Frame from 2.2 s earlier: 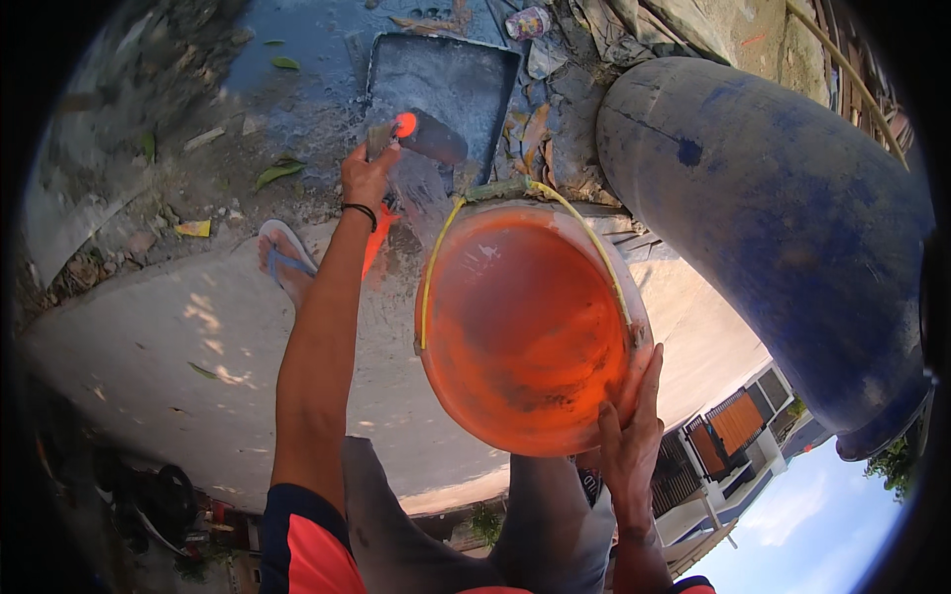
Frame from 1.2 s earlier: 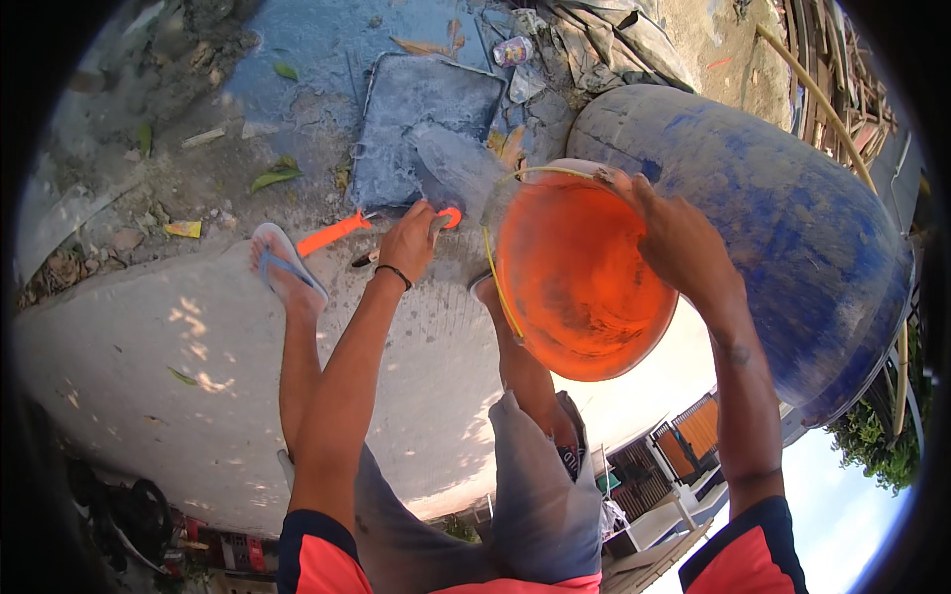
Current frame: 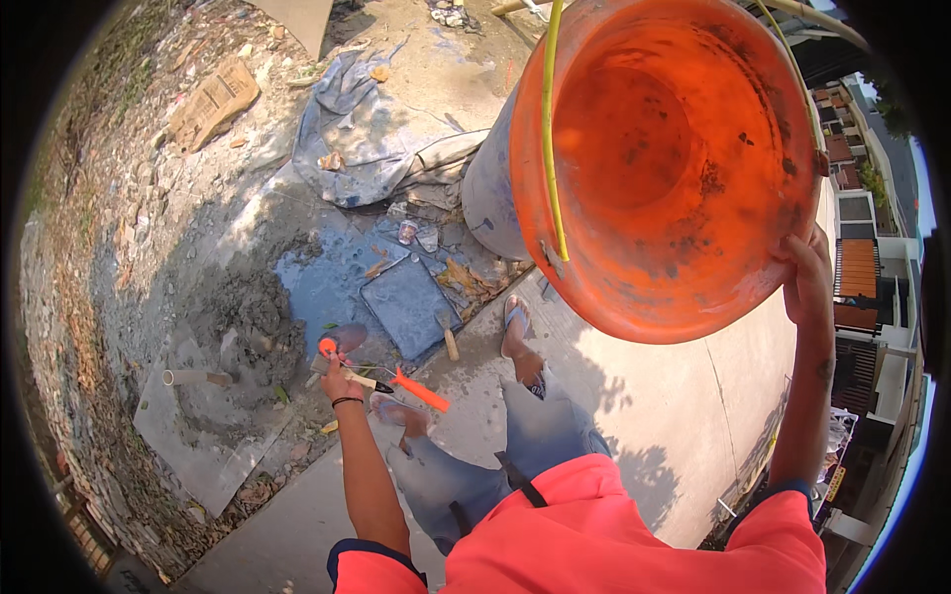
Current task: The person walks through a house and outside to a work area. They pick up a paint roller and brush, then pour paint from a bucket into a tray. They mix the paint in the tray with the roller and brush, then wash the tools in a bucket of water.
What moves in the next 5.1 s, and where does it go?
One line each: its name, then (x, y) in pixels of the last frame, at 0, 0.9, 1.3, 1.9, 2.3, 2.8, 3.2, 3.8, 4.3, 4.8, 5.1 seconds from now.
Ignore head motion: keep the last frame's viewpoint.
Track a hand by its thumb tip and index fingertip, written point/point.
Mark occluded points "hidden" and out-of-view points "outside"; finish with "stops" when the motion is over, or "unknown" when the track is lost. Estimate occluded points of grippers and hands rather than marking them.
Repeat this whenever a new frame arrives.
orange bucket with yellow handle: (661, 160) (589, 176) (600, 163) (617, 143) (717, 144) (586, 339) (473, 347) (502, 329) (520, 343) stops
paint roller frame with orange handle: (395, 377) (451, 421) (461, 386) (455, 401) (389, 397) (343, 378) (396, 382) (447, 383) (532, 386) (522, 375) (519, 376)
gray fuzzy roller sleeve: (346, 339) (396, 376) (409, 379) (409, 356) (389, 339) (396, 330) (400, 323) (436, 334) (520, 344) (502, 339) (502, 340)
paintbrush with black-tipped wooden handle: (364, 382) (397, 445) (414, 429) (414, 413) (402, 392) (391, 372) (384, 359) (401, 383) (503, 366) (490, 342) (490, 338)
left hand: (332, 352)/(331, 351) (360, 402)/(345, 402) (380, 409)/(381, 410) (382, 366)/(375, 370) (374, 357)/(369, 334) (378, 330)/(370, 312) (386, 318)/(377, 314) (404, 345)/(397, 341) (499, 337)/(495, 337) (495, 342)/(486, 330) (495, 344)/(490, 330)
right hand: (778, 235)/(762, 204) (611, 155)/(606, 147) (575, 203)/(572, 184) (672, 150)/(665, 146) (802, 207)/(784, 180) (683, 367)/(670, 332) (524, 359)/(520, 341) (534, 352)/(531, 345) (550, 354)/(552, 343) (505, 357)/(503, 343) (508, 357)/(510, 346)

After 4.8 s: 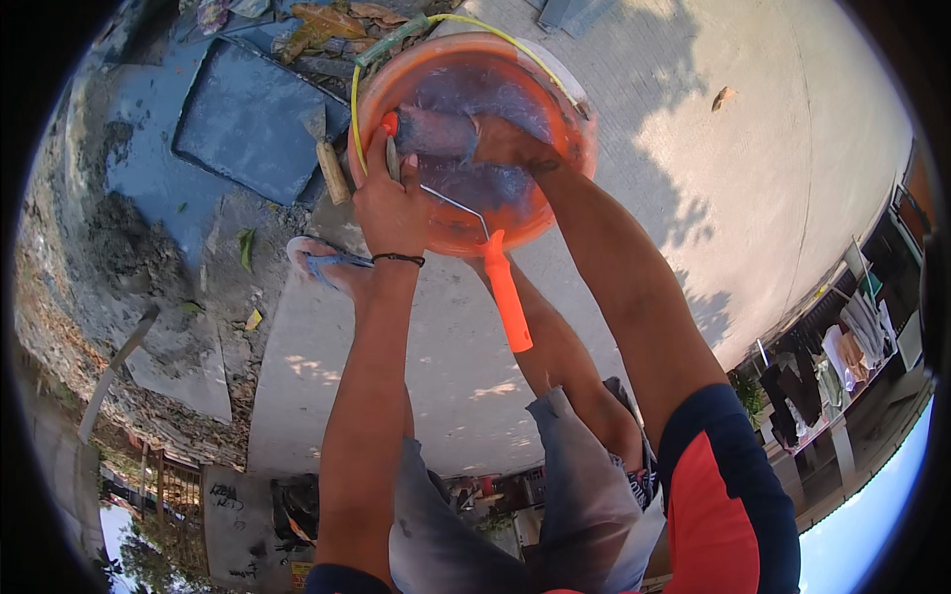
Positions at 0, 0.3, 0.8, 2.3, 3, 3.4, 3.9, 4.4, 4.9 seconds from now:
paint roller frame with orange handle: (487, 235) (480, 238) (478, 253) (474, 72) (473, 81) (404, 142) (186, 323) (209, 272) (204, 248)
gray fuzzy roller sleeve: (440, 134) (444, 133) (437, 146) (454, 149) (447, 134) (442, 187) (451, 155) (523, 163) (480, 130)
paintbrush with black-tipped wooden handle: (392, 160) (395, 149) (399, 175) (344, 199) (449, 218) (412, 321) (292, 491) (298, 360) (291, 347)
left hand: (406, 159)/(380, 133) (409, 162)/(393, 127) (409, 180)/(386, 133) (376, 197)/(352, 173) (468, 202)/(457, 208) (421, 289)/(444, 310) (238, 441)/(262, 458) (252, 334)/(275, 342) (248, 315)/(268, 326)
right hand: (462, 166)/(458, 133) (475, 159)/(480, 135) (472, 187)/(476, 170) (479, 158)/(499, 124) (425, 150)/(439, 148) (416, 153)/(426, 155) (471, 186)/(480, 135) (466, 161)/(481, 150) (452, 149)/(460, 107)

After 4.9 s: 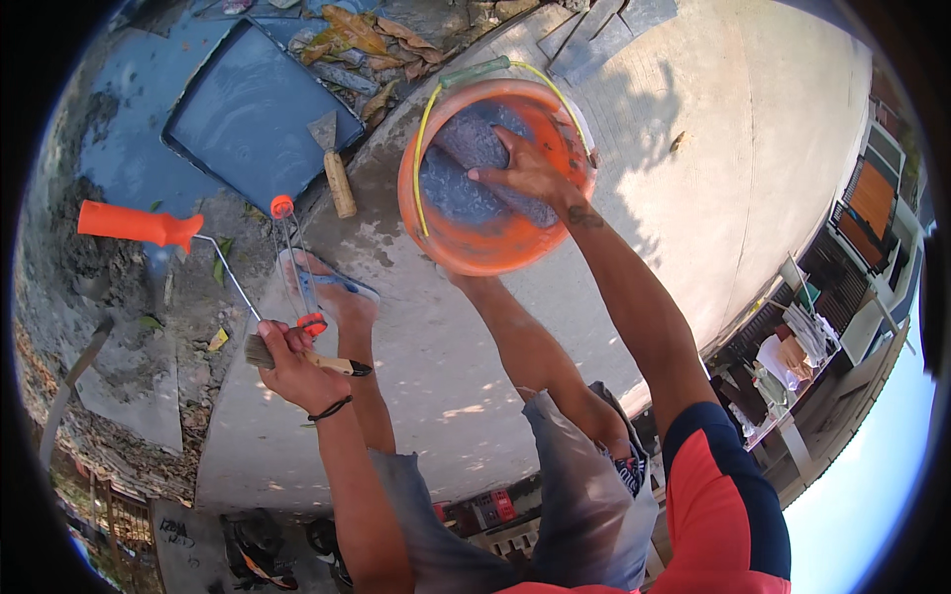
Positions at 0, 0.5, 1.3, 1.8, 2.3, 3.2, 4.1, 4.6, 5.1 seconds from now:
paint roller frame with orange handle: (214, 244) (221, 238) (227, 226) (226, 232) (231, 234) (227, 229) (226, 229) (226, 225) (224, 219)
gray fuzzy roller sleeve: (493, 160) (495, 192) (489, 196) (458, 185) (457, 184) (519, 187) (517, 198) (482, 175) (498, 172)
left hand: (260, 324)/(283, 336) (266, 317)/(288, 328) (264, 307)/(286, 317) (266, 309)/(286, 316) (270, 309)/(289, 312) (264, 309)/(285, 315) (260, 309)/(283, 315) stops
right hand: (470, 175)/(474, 137) (491, 181)/(512, 151) (487, 244)/(474, 208) (467, 191)/(432, 174) (484, 200)/(477, 162) (446, 159)/(451, 153) (460, 168)/(468, 152) (491, 203)/(496, 160) (491, 201)/(486, 160)

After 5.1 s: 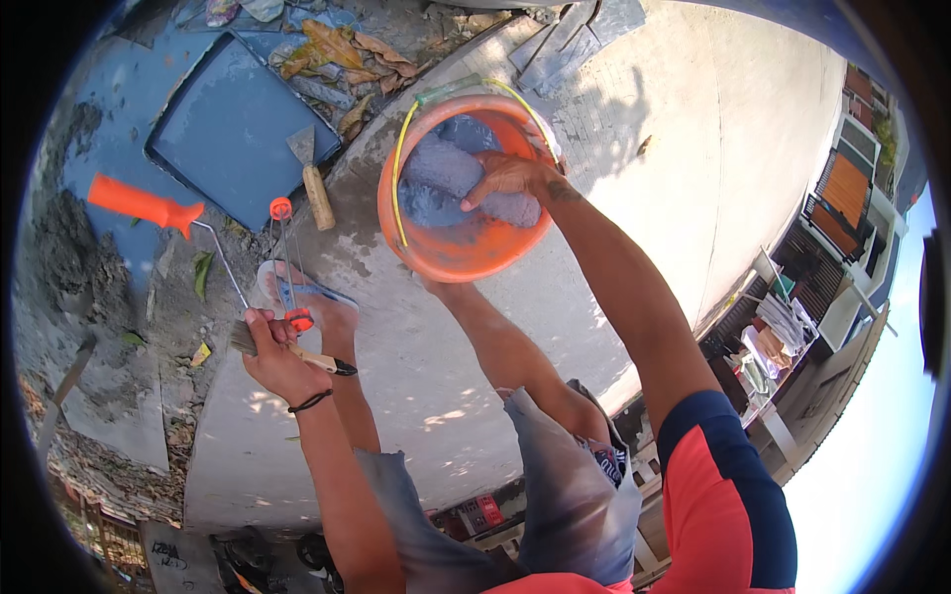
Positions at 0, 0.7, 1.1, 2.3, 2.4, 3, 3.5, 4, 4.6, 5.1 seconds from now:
paint roller frame with orange handle: (211, 232) (211, 236) (210, 240) (165, 292) (159, 307) (151, 340) (141, 345) (118, 366) (114, 367) (138, 403)
gray fuzzy roller sleeve: (470, 181) (447, 199) (466, 199) (481, 156) (478, 197) stops
paintbrush with black-tipped wooden handle: (297, 352) (299, 352) (299, 353) (270, 369) (263, 374) (244, 389) (227, 396) (206, 407) (206, 405) (227, 422)
black paint tray: (241, 132) (241, 132) (241, 132) (241, 132) (241, 132) (241, 132) (250, 128) (225, 136) (243, 2) (99, 180)
metal scraper with wooden handle: (312, 178) (312, 178) (312, 178) (312, 178) (312, 178) (380, 268) (382, 263) stops
left hand: (247, 312)/(267, 319) (252, 311)/(272, 317) (251, 313)/(271, 319) (221, 348)/(243, 345) (215, 357)/(235, 353) (200, 379)/(216, 372) (188, 386)/(205, 382) (166, 404)/(181, 397) (161, 403)/(177, 393) (180, 425)/(195, 419)
right hand: (464, 209)/(458, 170) (487, 211)/(491, 197) (457, 175)/(445, 190) (471, 189)/(467, 164) (387, 228)/(381, 208) (394, 285)/(388, 252) (287, 208)/(279, 199) (264, 217)/(256, 212) unknown

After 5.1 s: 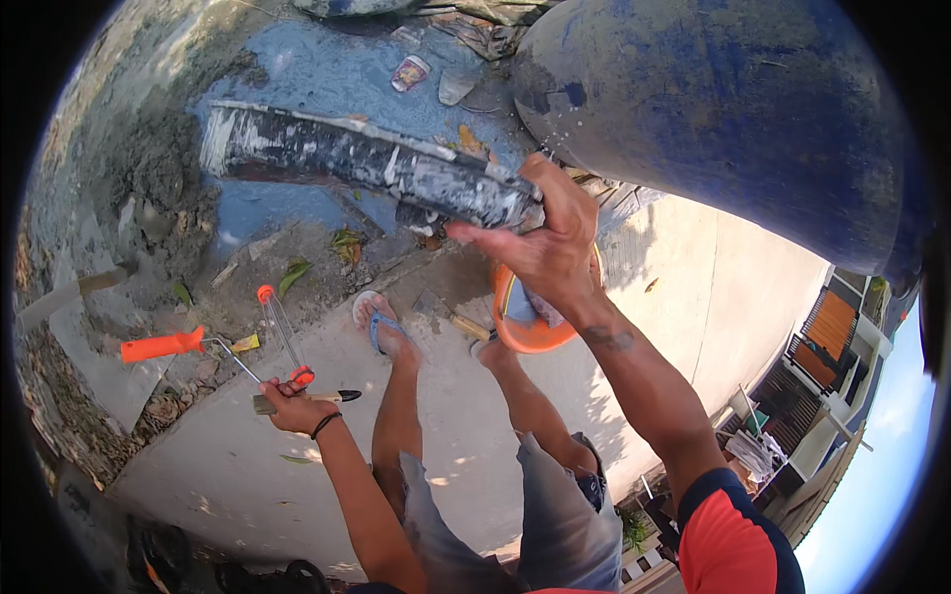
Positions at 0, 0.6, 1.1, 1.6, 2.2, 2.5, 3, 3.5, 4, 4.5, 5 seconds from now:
paint roller frame with orange handle: (220, 343) (211, 398) (315, 353) (406, 378) (577, 380) (637, 404) (661, 417) (641, 435) (639, 433) (648, 387) (648, 377)
gray fuzzy roller sleeve: (545, 307) (545, 307) (545, 307) (545, 307) (545, 307) (545, 307) (545, 307) (523, 295) (572, 339) (575, 345) (601, 367)
paintbrush with black-tipped wooden handle: (311, 398) (306, 452) (390, 453) (432, 478) (541, 499) (604, 457) (626, 418) (490, 338) (520, 412) hidden hidden
black paint tray: (371, 160) (609, 390) (668, 356) (635, 297) stops
left hand: (259, 382)/(276, 384) (246, 426)/(259, 431) (334, 410)/(350, 415) (404, 441)/(413, 444) (550, 441)/(549, 453) (616, 454)/(600, 461) (638, 412)/(631, 404) (522, 286)/(501, 291) (549, 365)/(530, 356) (525, 387)/(531, 334) (571, 390)/(545, 351)
right hand: (479, 225)/(506, 205) (652, 510)/(658, 513) (702, 438)/(716, 437) (594, 386)/(592, 382) (578, 444)/(571, 436) (664, 431)/(689, 410) (647, 445)/(635, 454) (624, 438)/(616, 439) (626, 442)/(615, 439) (627, 416)/(620, 406) (636, 414)/(625, 402)

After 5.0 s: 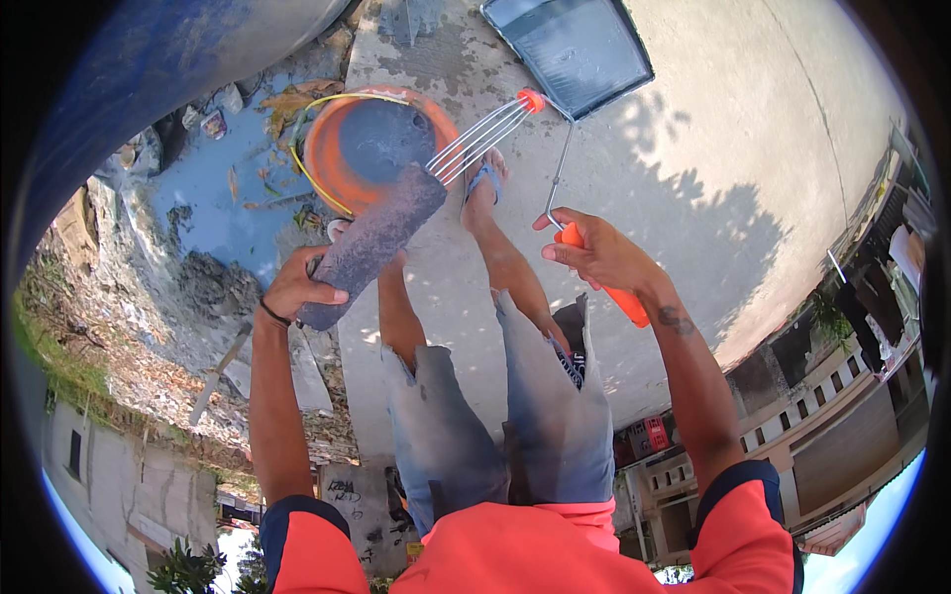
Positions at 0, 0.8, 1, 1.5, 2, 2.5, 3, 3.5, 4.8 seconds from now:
paint roller frame with orange handle: (560, 171) (616, 95) (732, 561) outside (345, 541) hidden hidden hidden hidden
gray fuzzy roller sleeve: (373, 245) (263, 439) (205, 522) (203, 473) (233, 519) hidden hidden hidden hidden
paintbrush with black-tipped wooden handle: hidden hidden hidden (242, 475) (257, 520) outside hidden (49, 343) hidden
left hand: (342, 296)/(346, 251) (261, 466)/(275, 397) (197, 508)/(201, 426) (176, 451)/(191, 444) (209, 494)/(218, 454) unknown
right hand: (538, 253)/(536, 231) (831, 136)/outside unknown

